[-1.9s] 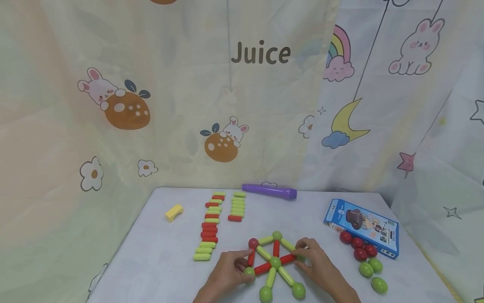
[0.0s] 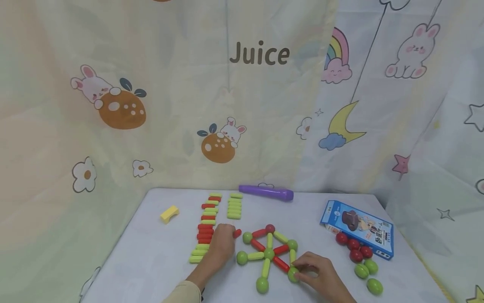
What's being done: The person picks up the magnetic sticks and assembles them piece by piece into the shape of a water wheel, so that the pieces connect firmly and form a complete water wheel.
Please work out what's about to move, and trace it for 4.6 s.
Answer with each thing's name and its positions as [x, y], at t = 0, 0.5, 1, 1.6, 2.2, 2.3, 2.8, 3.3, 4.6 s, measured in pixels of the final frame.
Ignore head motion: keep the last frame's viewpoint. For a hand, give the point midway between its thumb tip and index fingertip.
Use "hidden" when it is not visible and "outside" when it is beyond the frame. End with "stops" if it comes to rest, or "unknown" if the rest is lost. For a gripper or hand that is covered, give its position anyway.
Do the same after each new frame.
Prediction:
red magnetic stick: [237, 233] [244, 245] [245, 249] [243, 245] [260, 232] stops
lime green magnetic stick: [234, 216] [234, 216] [234, 216] [234, 216] [234, 216] [234, 216] [236, 220] [237, 241] [245, 240]
left hand: [236, 239] [244, 251] [250, 252] [243, 250] [233, 220] [231, 217] [232, 224] [237, 248] [247, 252]
right hand: [294, 272] [293, 273] [292, 274] [291, 272] [296, 257] [295, 257] [295, 260] [295, 261] [292, 271]

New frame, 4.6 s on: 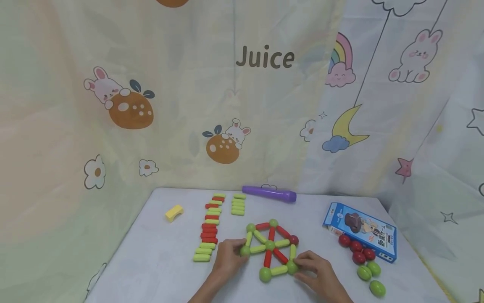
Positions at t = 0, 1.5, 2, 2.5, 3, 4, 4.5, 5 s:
lime green magnetic stick: [237, 212] [239, 224] [240, 246] [247, 250] [249, 248] [249, 253] [250, 268] [250, 268]
left hand: [250, 251] [239, 228] [242, 252] [253, 258] [254, 255] [261, 265] [243, 219] [240, 213]
right hand: [294, 271] [292, 261] [290, 269] [290, 269] [288, 269] [307, 260] [302, 263] [293, 268]

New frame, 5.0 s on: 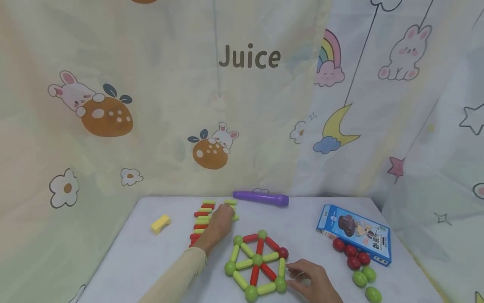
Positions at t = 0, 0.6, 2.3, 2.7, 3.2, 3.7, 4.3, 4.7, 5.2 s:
lime green magnetic stick: [234, 218] [257, 249] [259, 251] [258, 255] [258, 255] hidden hidden hidden hidden
lime green magnetic stick: [228, 212] [228, 212] [228, 212] [228, 212] [228, 212] [228, 212] [229, 217] [231, 224] [249, 253]
green magnetic ball: [373, 295] [373, 295] [343, 268] [263, 248] stops
left hand: [230, 221] [260, 252] [262, 258] [259, 260] [252, 247] [226, 213] [223, 219] [229, 228] [249, 261]
right hand: [287, 278] [287, 279] [342, 272] [264, 249] [261, 247] [263, 249] stops

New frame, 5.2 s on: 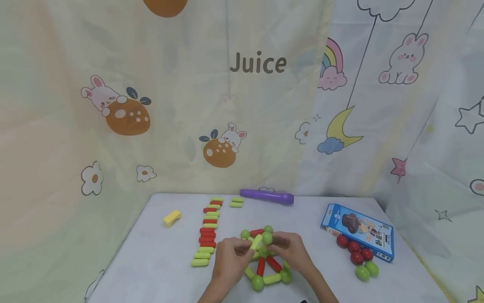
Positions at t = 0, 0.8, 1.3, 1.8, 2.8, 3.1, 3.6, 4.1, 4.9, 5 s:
lime green magnetic stick: [256, 242] [264, 248] stops
lime green magnetic stick: [237, 205] [237, 205] [237, 205] [238, 204] [241, 216] [246, 240] [257, 265] [258, 268] [261, 275] [261, 275]
left hand: [256, 250] [267, 257] [266, 250] [237, 209] [240, 219] [250, 246] [261, 273] [264, 276] [235, 228] [234, 216]
right hand: [267, 244] [267, 243] [267, 243] [267, 243] [266, 243] [265, 242] [267, 242] [266, 242] [282, 250] [287, 254]

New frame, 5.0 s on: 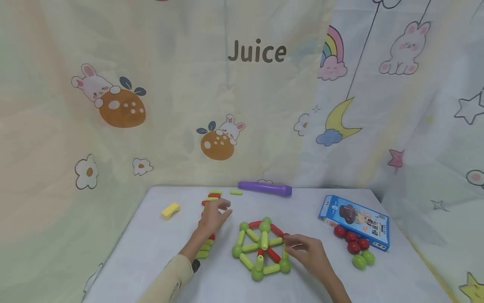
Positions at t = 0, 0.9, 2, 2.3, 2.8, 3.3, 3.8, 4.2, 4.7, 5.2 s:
green magnetic ball: [359, 262] [359, 258] [309, 252] [277, 259] [269, 259] [268, 262] [269, 264] [273, 266] stops
left hand: [233, 210] [247, 230] [242, 239] [242, 239] [242, 239] [242, 239] [241, 242] [241, 224] [235, 196] [231, 201]
right hand: [286, 245] [353, 256] [313, 254] [280, 260] [271, 259] [269, 262] [272, 272] [269, 284] stops

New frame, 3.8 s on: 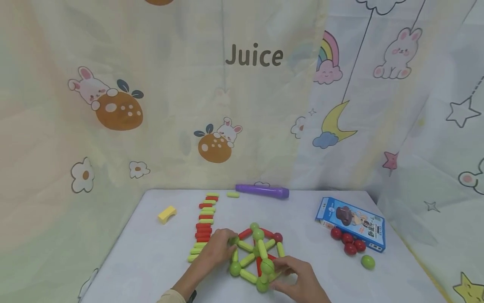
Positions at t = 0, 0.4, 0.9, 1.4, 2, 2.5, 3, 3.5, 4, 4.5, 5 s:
lime green magnetic stick: [233, 195] [233, 195] [236, 195] [235, 203] [245, 217] [246, 241] [247, 245] [253, 243] stops
lime green magnetic stick: [192, 258] [192, 258] [192, 258] [192, 258] [192, 258] [192, 258] [192, 258] [196, 258] [200, 265] [237, 265] [240, 266]
left hand: [239, 244] [239, 226] [232, 199] [228, 203] [241, 218] [242, 243] [245, 250] [195, 259] [199, 272] [240, 272] [241, 275]
right hand: [270, 274] [267, 286] stops

